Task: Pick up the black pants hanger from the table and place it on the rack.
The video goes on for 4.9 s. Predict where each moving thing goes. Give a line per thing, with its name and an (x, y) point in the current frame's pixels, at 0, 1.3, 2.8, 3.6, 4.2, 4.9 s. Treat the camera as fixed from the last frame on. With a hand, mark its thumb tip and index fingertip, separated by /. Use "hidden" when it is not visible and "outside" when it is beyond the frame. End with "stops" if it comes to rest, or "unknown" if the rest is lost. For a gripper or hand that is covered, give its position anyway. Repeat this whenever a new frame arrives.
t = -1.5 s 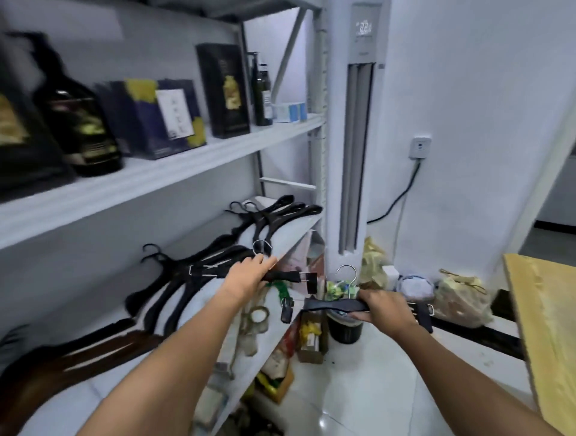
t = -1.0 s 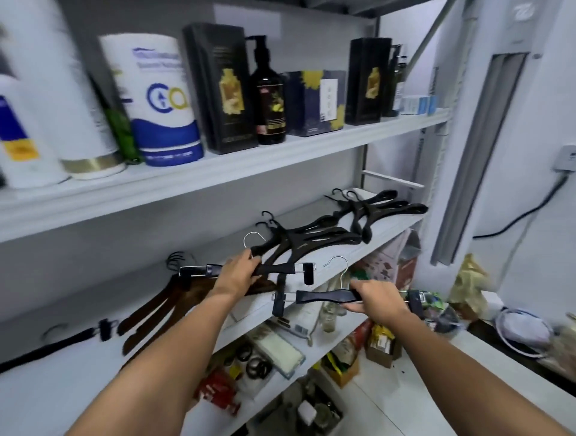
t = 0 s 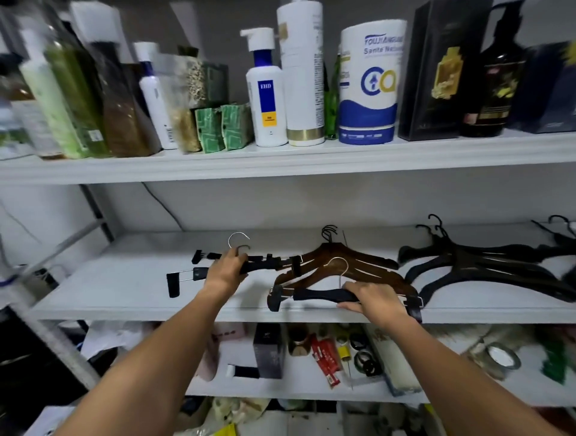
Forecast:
black clip pants hanger: (234, 268) (225, 264) (220, 255) stops
black clip pants hanger: (342, 295) (253, 262) (214, 257) (213, 243) (204, 228) (201, 231)
left hand: (245, 272)/(243, 258) (229, 268)/(232, 259) (217, 243)/(223, 233) (227, 257)/(231, 249) (224, 245)/(223, 241) (227, 246)/(227, 240)
right hand: (335, 302)/(342, 287) (268, 278)/(282, 271) (233, 270)/(244, 260) (230, 258)/(243, 247) (231, 251)/(233, 243) (227, 256)/(239, 242)

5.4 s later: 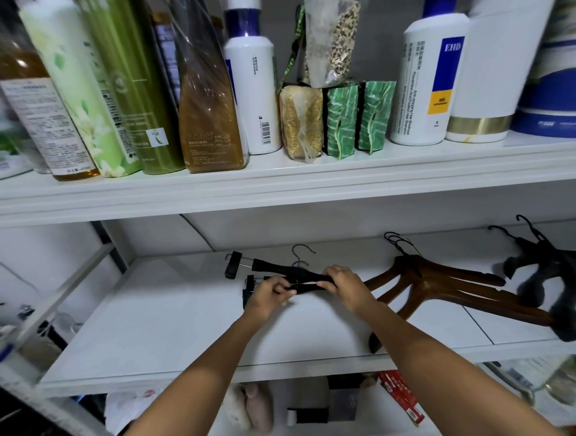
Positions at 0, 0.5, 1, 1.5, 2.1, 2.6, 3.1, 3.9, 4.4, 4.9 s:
black clip pants hanger: (299, 273) (288, 291) (284, 297) (286, 298) (289, 303) (298, 312) (298, 312) hidden hidden hidden
left hand: (294, 292)/(290, 290) (255, 314)/(260, 299) (259, 286)/(255, 260) (262, 272)/(257, 249) (273, 271)/(271, 245) (330, 247)/(328, 217) (522, 274)/(525, 232) unknown
right hand: (318, 280)/(324, 276) (311, 294)/(318, 287) (309, 302)/(313, 294) (313, 296)/(317, 290) (313, 308)/(319, 295) (363, 258)/(362, 237) outside unknown

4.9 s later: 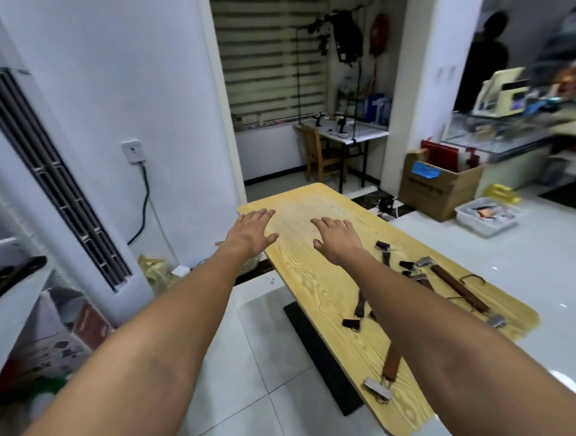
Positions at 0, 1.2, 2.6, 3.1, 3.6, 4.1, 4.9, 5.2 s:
black pants hanger with gold lettering: (362, 301) (362, 301) (362, 301) (363, 299) (354, 294) (347, 291) (346, 295) (351, 291)
black pants hanger with gold lettering: hidden (396, 289) (396, 289) (397, 287) (389, 282) (381, 278) (383, 279) (391, 276)
left hand: (277, 230)/(272, 206) (334, 248)/(342, 231) (360, 285)/(380, 281) (361, 292)/(374, 290) (351, 292)/(359, 289) (345, 290)/(352, 286) (344, 292)/(350, 289) (350, 289)/(357, 286)
right hand: (314, 238)/(313, 216) (367, 270)/(377, 256) (391, 290)/(398, 281) (393, 293)/(401, 286) (387, 286)/(394, 279) (379, 290)/(387, 291) (376, 290)/(385, 294) (390, 291)/(396, 290)

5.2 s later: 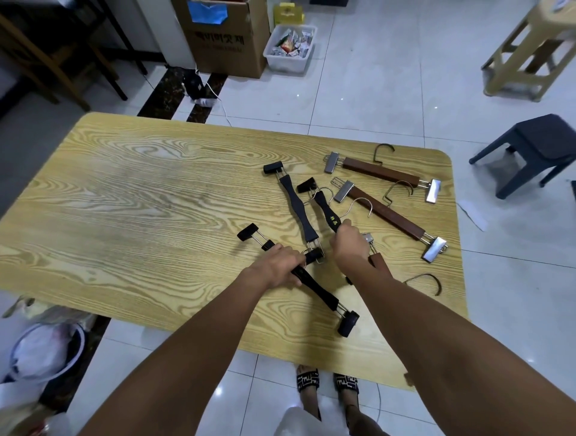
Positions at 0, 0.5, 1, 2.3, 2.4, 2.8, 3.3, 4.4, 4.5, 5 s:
black pants hanger with gold lettering: (298, 273) (305, 255) (310, 242) (299, 271) (298, 274) (296, 275) (301, 271) (293, 269) (288, 266) (248, 273)
black pants hanger with gold lettering: (334, 221) (348, 205) (373, 193) (354, 228) (350, 232) (330, 235) (311, 240) (306, 239) (308, 236) (318, 236)
black clip pants hanger: (298, 208) (303, 192) (327, 190) (324, 215) stops
left hand: (302, 279)/(303, 263) (305, 257)/(310, 240) (309, 244)/(313, 225) (307, 278)/(297, 266) (305, 281)/(298, 268) (302, 282)/(297, 266) (306, 274)/(301, 258) (297, 273)/(292, 259) (293, 272)/(288, 259) (256, 278)/(250, 261)
right hand: (345, 240)/(346, 232) (361, 231)/(362, 218) (385, 222)/(388, 208) (367, 240)/(367, 231) (360, 243)/(363, 233) (337, 245)/(343, 236) (318, 261)/(320, 245) (318, 248)/(320, 244) (320, 246)/(322, 241) (328, 249)/(327, 238)

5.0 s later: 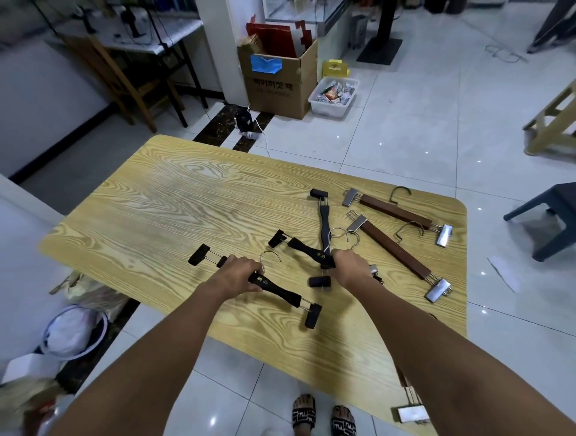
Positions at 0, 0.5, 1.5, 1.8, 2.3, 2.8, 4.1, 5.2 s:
black pants hanger with gold lettering: (257, 280) (225, 254) outside outside hidden hidden hidden hidden
black pants hanger with gold lettering: (324, 258) (300, 209) (76, 272) outside hidden hidden hidden hidden
left hand: (263, 286)/(261, 271) (230, 261)/(223, 249) outside outside unknown
right hand: (332, 271)/(333, 261) (304, 216)/(314, 210) (99, 282)/(94, 262) outside unknown

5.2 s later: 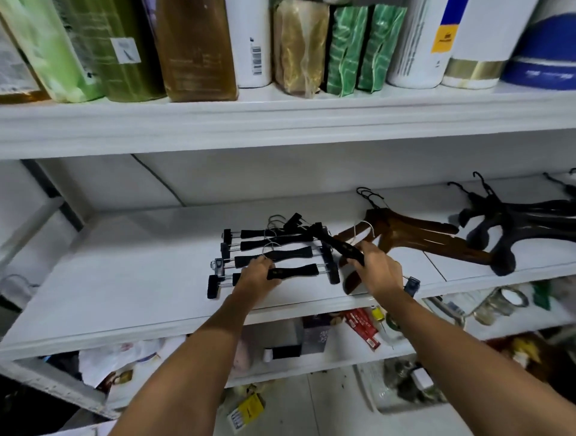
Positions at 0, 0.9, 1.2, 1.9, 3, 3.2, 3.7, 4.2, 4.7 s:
black pants hanger with gold lettering: (273, 273) (279, 270) (277, 270) (278, 270) (270, 249) (269, 248) (281, 248) hidden hidden
black pants hanger with gold lettering: (349, 252) (316, 254) (293, 272) (284, 278) (273, 259) (272, 258) (281, 258) hidden hidden
left hand: (280, 278)/(274, 268) (235, 262)/(228, 257) (214, 246)/(215, 244) (268, 282)/(260, 257) (257, 256)/(247, 239) (257, 255)/(248, 236) (283, 237)/(276, 213) (386, 198)/(382, 173) outside
right hand: (353, 257)/(358, 254) (320, 259)/(321, 247) (293, 278)/(292, 261) (290, 281)/(285, 259) (275, 264)/(286, 231) (274, 266)/(285, 230) (302, 240)/(312, 216) (413, 210)/(422, 182) outside

